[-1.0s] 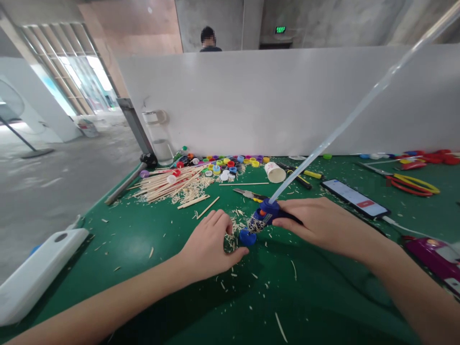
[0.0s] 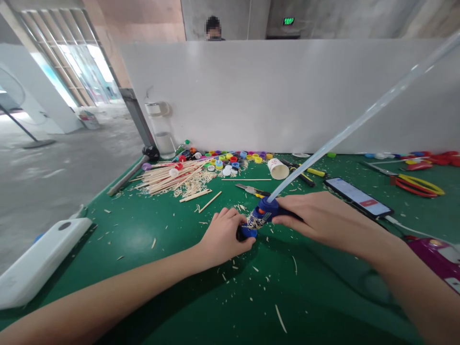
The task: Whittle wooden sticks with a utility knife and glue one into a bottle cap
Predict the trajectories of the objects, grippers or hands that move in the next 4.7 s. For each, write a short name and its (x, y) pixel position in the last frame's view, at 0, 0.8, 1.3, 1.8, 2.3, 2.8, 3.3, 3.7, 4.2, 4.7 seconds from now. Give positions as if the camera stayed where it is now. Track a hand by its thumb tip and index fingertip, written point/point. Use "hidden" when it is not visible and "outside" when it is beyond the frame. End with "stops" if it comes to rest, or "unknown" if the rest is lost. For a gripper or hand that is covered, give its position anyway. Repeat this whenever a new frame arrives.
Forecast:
blue hot glue gun with glue stick: (265, 211) (304, 166) (292, 185) (277, 206) (274, 207) (274, 208) (273, 209) (272, 209) (272, 210) (267, 209)
right hand: (273, 219)/(278, 218) (311, 178)/(327, 176) (296, 191)/(303, 198) (283, 213)/(287, 217) (281, 215)/(284, 218) (280, 216)/(281, 216) (280, 217)/(281, 216) (279, 219)/(283, 218) (279, 221)/(282, 219) (274, 220)/(272, 214)

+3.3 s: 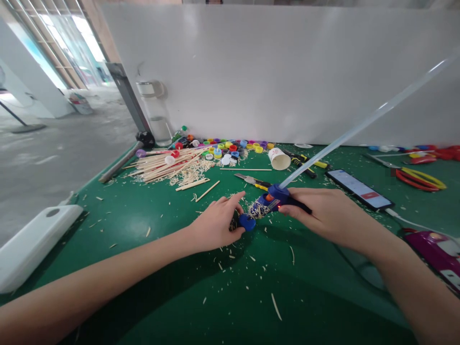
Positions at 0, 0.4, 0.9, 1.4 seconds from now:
right hand: (281, 208)/(281, 206) (280, 209)/(283, 208) (280, 211)/(283, 209) (275, 210)/(272, 204)

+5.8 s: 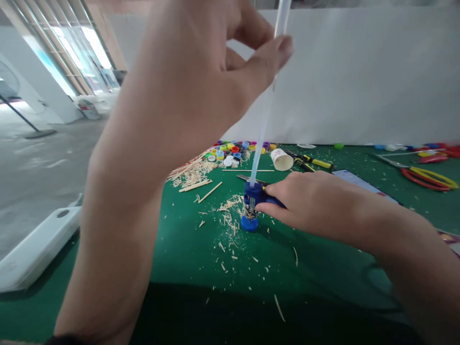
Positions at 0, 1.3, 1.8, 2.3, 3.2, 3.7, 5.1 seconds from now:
blue hot glue gun with glue stick: (253, 197) (257, 197) (261, 197) (263, 196) (263, 198) (261, 198) (259, 199)
right hand: (258, 206)/(276, 203) (264, 205)/(279, 202) (274, 201)/(288, 210) (270, 200)/(287, 210) (268, 211)/(297, 218) (267, 211)/(295, 220) (265, 213)/(295, 221)

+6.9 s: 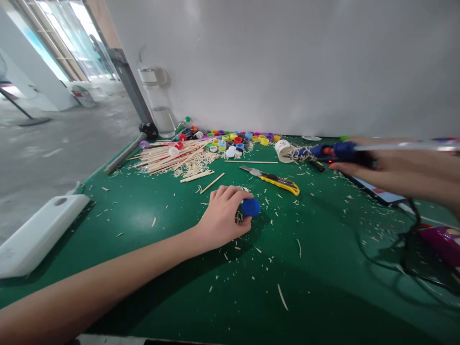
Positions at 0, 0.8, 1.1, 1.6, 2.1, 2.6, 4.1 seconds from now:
blue hot glue gun with glue stick: hidden (311, 168) (309, 168) (321, 174) (322, 177) (319, 187) (304, 166)
left hand: (248, 217)/(253, 200) (251, 216)/(251, 195) (258, 218)/(253, 200) (257, 218)/(251, 204) stops

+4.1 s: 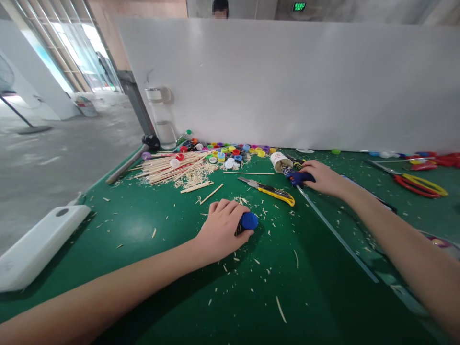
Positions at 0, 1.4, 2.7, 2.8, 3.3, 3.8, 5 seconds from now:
dark blue bottle cap: (249, 221) (229, 205) (229, 193) stops
short wooden stick: (212, 194) (212, 194) (213, 182) (219, 183) (232, 198) (244, 213) (247, 217)
left hand: (253, 231)/(249, 215) (228, 209)/(230, 193) (207, 187)/(209, 185) (210, 188)/(214, 183) (225, 199)/(229, 199) (232, 202)/(235, 188) (226, 159)/(226, 153)
right hand: (303, 181)/(299, 175) (233, 168)/(231, 161) (277, 196)/(276, 187) (276, 195)/(273, 187) (264, 204)/(260, 186) (260, 212)/(252, 211) (258, 216)/(248, 205)

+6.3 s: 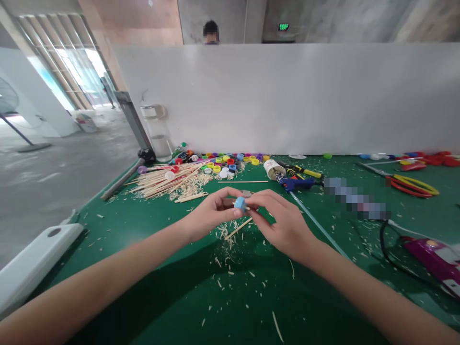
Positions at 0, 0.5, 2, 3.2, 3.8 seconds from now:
light blue bottle cap: (240, 203) (235, 207) (199, 195) (182, 205) (180, 184)
left hand: (244, 211)/(246, 200) (237, 199)/(237, 204) (196, 177)/(196, 177) (185, 216)/(193, 197) (189, 180)/(191, 175)
right hand: (251, 211)/(244, 204) (246, 209)/(237, 204) (227, 176)/(228, 178) (276, 219)/(272, 217) (276, 216)/(271, 212)

